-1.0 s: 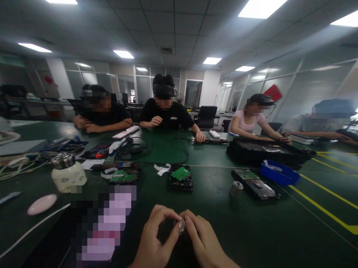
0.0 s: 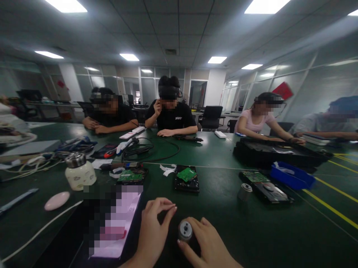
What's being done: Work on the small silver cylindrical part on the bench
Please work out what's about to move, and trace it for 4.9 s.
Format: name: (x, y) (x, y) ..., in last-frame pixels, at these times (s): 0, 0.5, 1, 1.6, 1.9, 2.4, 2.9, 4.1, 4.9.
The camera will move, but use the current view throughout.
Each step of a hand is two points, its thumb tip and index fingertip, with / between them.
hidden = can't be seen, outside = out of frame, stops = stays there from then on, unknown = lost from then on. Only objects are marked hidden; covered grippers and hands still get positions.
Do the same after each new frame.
left hand: (173, 209)/(173, 208) (182, 227)/(188, 223) (189, 240)/(189, 215) (184, 225)/(184, 224) (182, 226)/(186, 223) (174, 209)/(170, 207) (173, 209)/(170, 210) (184, 224)/(186, 222) (179, 226)/(182, 216)

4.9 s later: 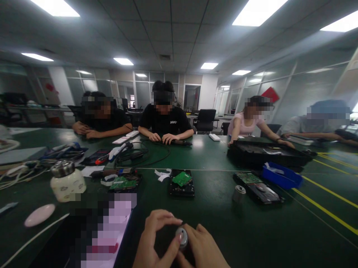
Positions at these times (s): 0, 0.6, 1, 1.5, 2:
left hand: (174, 233)/(176, 222) (163, 210)/(159, 211) (163, 212)/(162, 208) (179, 232)/(181, 227) (178, 232)/(174, 228)

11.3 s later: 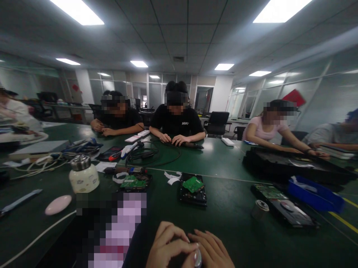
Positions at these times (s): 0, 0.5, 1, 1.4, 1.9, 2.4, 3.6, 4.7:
small silver cylindrical motor: (197, 258) (194, 257) (194, 255) (195, 253) (193, 254) (195, 258) (197, 253) (198, 251)
right hand: (192, 255)/(186, 243) (192, 266)/(188, 241) (190, 266)/(184, 243) (190, 267)/(184, 245) outside/(184, 246) (186, 267)/(186, 247) (191, 265)/(187, 243) (196, 260)/(195, 238)

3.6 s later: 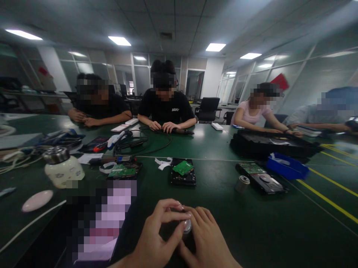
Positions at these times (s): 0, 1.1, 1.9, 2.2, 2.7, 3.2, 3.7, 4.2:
left hand: (180, 222)/(188, 214) (159, 207)/(160, 196) (183, 213)/(182, 208) (183, 217)/(186, 219) (184, 235)/(183, 212) (186, 237)/(180, 205) (187, 238)/(181, 207) (188, 238)/(185, 207)
right hand: (181, 236)/(178, 219) (185, 232)/(184, 214) (182, 234)/(177, 219) (182, 235)/(177, 219) (198, 226)/(190, 206) (198, 200)/(194, 199) (207, 215)/(199, 204) (185, 217)/(181, 214)

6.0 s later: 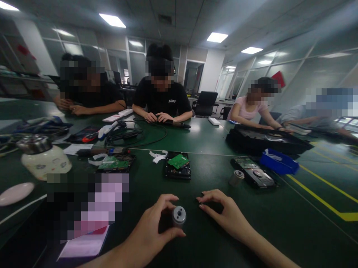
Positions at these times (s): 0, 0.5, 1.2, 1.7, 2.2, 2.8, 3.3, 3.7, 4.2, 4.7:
left hand: (183, 231)/(178, 200) (182, 231)/(180, 203) (180, 230)/(180, 203) (183, 232)/(178, 201) (183, 230)/(180, 203) (176, 227)/(177, 199) (179, 212)/(184, 209) (165, 192)/(172, 191) (148, 200)/(153, 199) (155, 195)/(158, 197)
right hand: (203, 205)/(200, 201) (182, 211)/(179, 210) (179, 216)/(179, 210) (203, 213)/(204, 214) (181, 211)/(182, 215) (177, 229)/(183, 204) (177, 225)/(178, 211) (177, 227)/(180, 215) stops

